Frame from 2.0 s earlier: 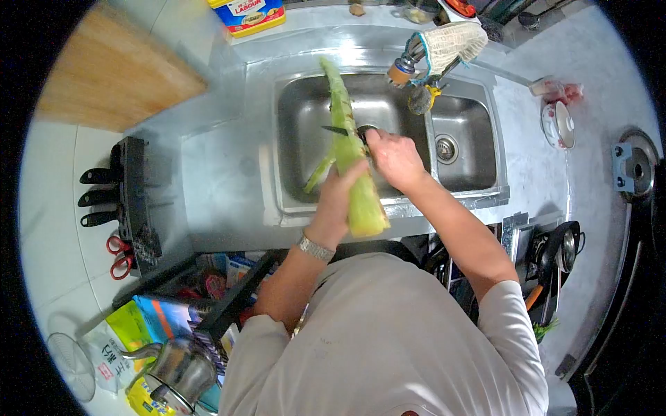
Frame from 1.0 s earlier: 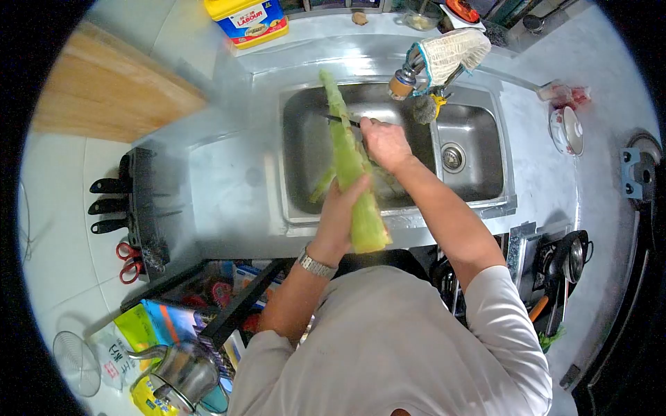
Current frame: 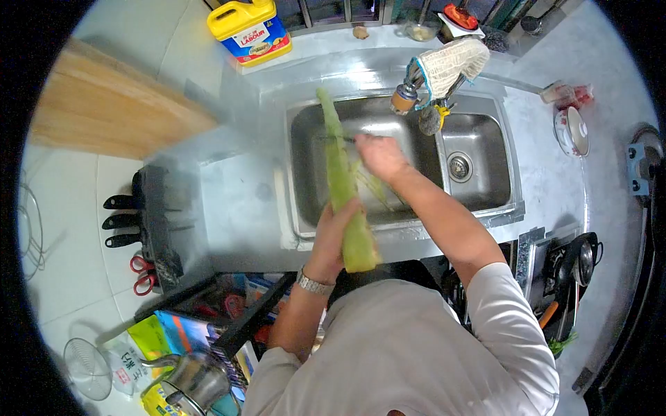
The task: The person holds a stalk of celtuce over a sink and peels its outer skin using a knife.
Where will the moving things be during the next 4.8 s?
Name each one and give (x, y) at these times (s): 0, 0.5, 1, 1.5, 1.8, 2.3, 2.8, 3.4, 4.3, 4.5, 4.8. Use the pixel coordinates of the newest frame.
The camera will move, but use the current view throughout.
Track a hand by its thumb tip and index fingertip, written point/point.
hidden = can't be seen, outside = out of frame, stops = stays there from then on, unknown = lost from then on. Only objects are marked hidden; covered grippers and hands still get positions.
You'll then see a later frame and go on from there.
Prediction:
long green celtuce stalk: (342, 183) (351, 185) (350, 183) (365, 179) (368, 177) (371, 178) (378, 174) (382, 175) (371, 175) stops
small black knife: (348, 139) (386, 142) (387, 175) (395, 214) (400, 213) (399, 215) (416, 251) (407, 242) (397, 222) (394, 225) (411, 207)
left hand: (356, 202)/(356, 203) (365, 213)/(361, 210) (364, 209)/(362, 205) (362, 190)/(376, 196) (362, 179)/(381, 190) (364, 174)/(383, 183) (367, 160)/(384, 170) (368, 154)/(390, 168) (356, 153)/(375, 162) (360, 156)/(378, 164) (362, 157)/(381, 166)
right hand: (370, 146)/(368, 141) (390, 151)/(396, 154) (386, 191)/(385, 194) (392, 229)/(390, 226) (391, 229)/(391, 226) (399, 234)/(400, 227) (431, 262)/(438, 255) (433, 255)/(433, 242) (424, 237)/(427, 234) (421, 231)/(424, 228) (418, 225)/(423, 221)

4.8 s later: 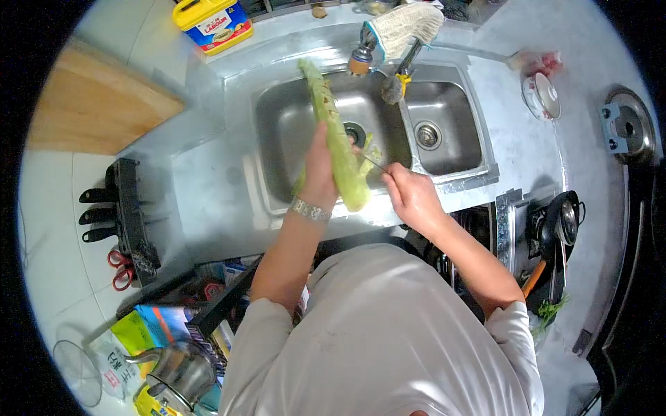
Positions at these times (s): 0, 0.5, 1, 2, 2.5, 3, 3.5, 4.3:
small black knife: (375, 163) (359, 190) (353, 172) (362, 191) (357, 183) (358, 162) (352, 151) (350, 148)
right hand: (384, 181)/(389, 177) (393, 196)/(392, 191) (388, 184)/(385, 177) (390, 198)/(394, 191) (390, 192)/(390, 187) (387, 175)/(388, 171) (382, 165)/(381, 158) (375, 161)/(378, 157)

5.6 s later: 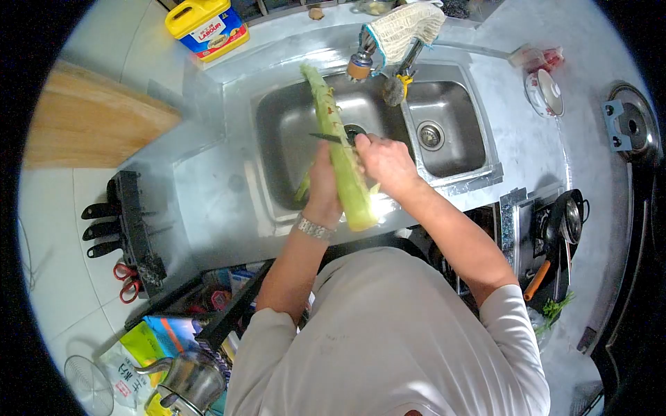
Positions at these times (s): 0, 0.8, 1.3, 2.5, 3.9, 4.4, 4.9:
small black knife: (341, 140) (372, 152) (349, 191) (353, 152) (354, 166) (352, 160) (348, 146)
left hand: (327, 137)/(349, 147) (322, 142)/(349, 153) (322, 140)/(345, 149) (329, 149)/(354, 155) (332, 149)/(356, 159) stops
right hand: (360, 156)/(367, 149) (378, 155)/(382, 154) (379, 196)/(380, 191) (376, 164)/(380, 160) (381, 173)/(382, 169) (379, 170)/(381, 164) (373, 160)/(377, 152)

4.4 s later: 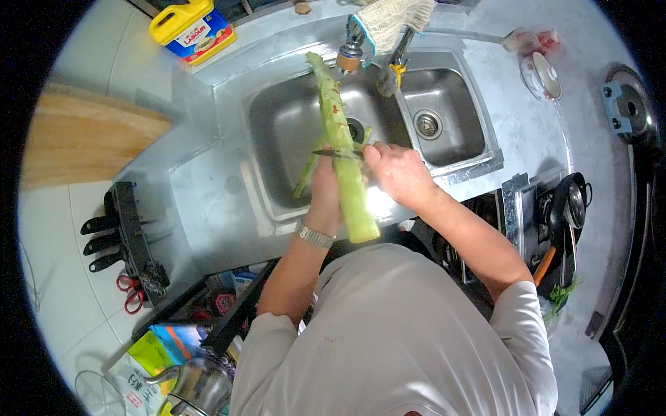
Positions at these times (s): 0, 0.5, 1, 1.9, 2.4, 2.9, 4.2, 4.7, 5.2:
long green celtuce stalk: (342, 149) (344, 152) (344, 155) (342, 152) (338, 148) (341, 150) (323, 171) (305, 157) (324, 145)
small black knife: (347, 155) (341, 141) (336, 131) (332, 105) (333, 116) (340, 108) (335, 85) (360, 138) (365, 169)
left hand: (325, 144)/(355, 152) (327, 145)/(354, 154) (327, 143)/(351, 154) (333, 143)/(351, 155) (326, 140)/(347, 150) (330, 143)/(350, 152) (315, 189)/(332, 194) (310, 177)/(321, 175) (341, 153)/(340, 148)
right hand: (374, 164)/(376, 157) (368, 154)/(372, 145) (362, 145)/(364, 138) (354, 116)/(354, 112) (359, 126)/(358, 120) (362, 117)/(362, 114) (348, 92)/(347, 90) (362, 151)/(366, 155) (364, 187)/(362, 189)

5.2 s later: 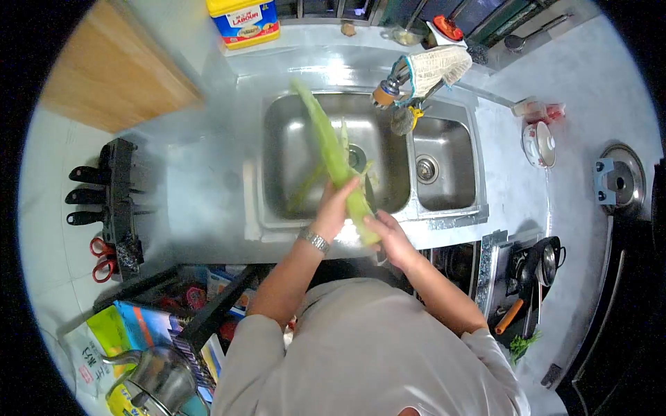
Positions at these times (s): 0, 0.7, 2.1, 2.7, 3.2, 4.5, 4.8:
long green celtuce stalk: (338, 166) (340, 171) (353, 156) (355, 167) (352, 163) (351, 164) (352, 169)
small black knife: (370, 198) (371, 205) (387, 218) (401, 229) (387, 228) (374, 205) (367, 200)
left hand: (352, 177)/(350, 173) (351, 175)/(331, 160) (351, 159)/(365, 171) (342, 144)/(359, 159) (337, 140)/(359, 160) (341, 141)/(357, 158) (341, 145)/(358, 159)
right hand: (367, 214)/(363, 216) (361, 228)/(365, 221) (373, 229)/(382, 208) (418, 241)/(419, 232) (414, 242)/(413, 227) (386, 224)/(388, 214) (393, 215)/(395, 211)

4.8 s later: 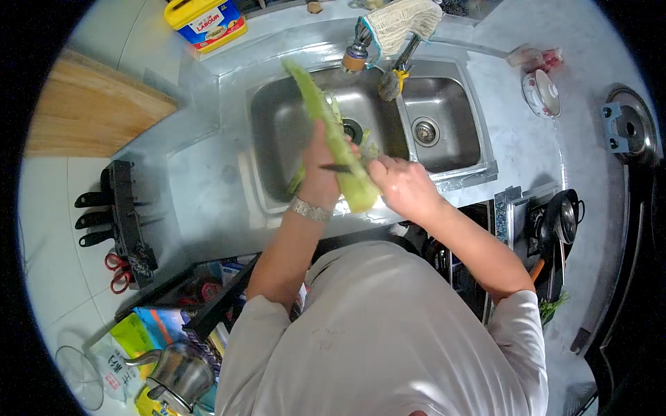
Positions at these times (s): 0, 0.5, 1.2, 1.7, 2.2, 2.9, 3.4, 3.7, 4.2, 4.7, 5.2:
long green celtuce stalk: (334, 140) (328, 140) (315, 152) (313, 147) (320, 146) stops
small black knife: (351, 170) (349, 161) (374, 100) (348, 158) (334, 177) (333, 176) (340, 172) (338, 170) (337, 175) (338, 174) (333, 167)
left hand: (318, 119)/(339, 130) (309, 121)/(329, 129) (303, 136)/(323, 147) (298, 132)/(320, 140) (308, 135)/(326, 137) (298, 130)/(324, 133) (309, 134)/(329, 138) (306, 134)/(329, 138) (308, 134)/(332, 136) (307, 134)/(333, 136) (303, 132)/(328, 135)
right hand: (382, 181)/(382, 176) (361, 178)/(360, 168) (377, 118)/(380, 114) (364, 168)/(374, 167) (368, 186)/(366, 180) (369, 182)/(365, 177) (373, 183)/(370, 178) (368, 177)/(368, 173) (372, 182)/(369, 176) (372, 186)/(369, 179) (366, 178)/(365, 173)

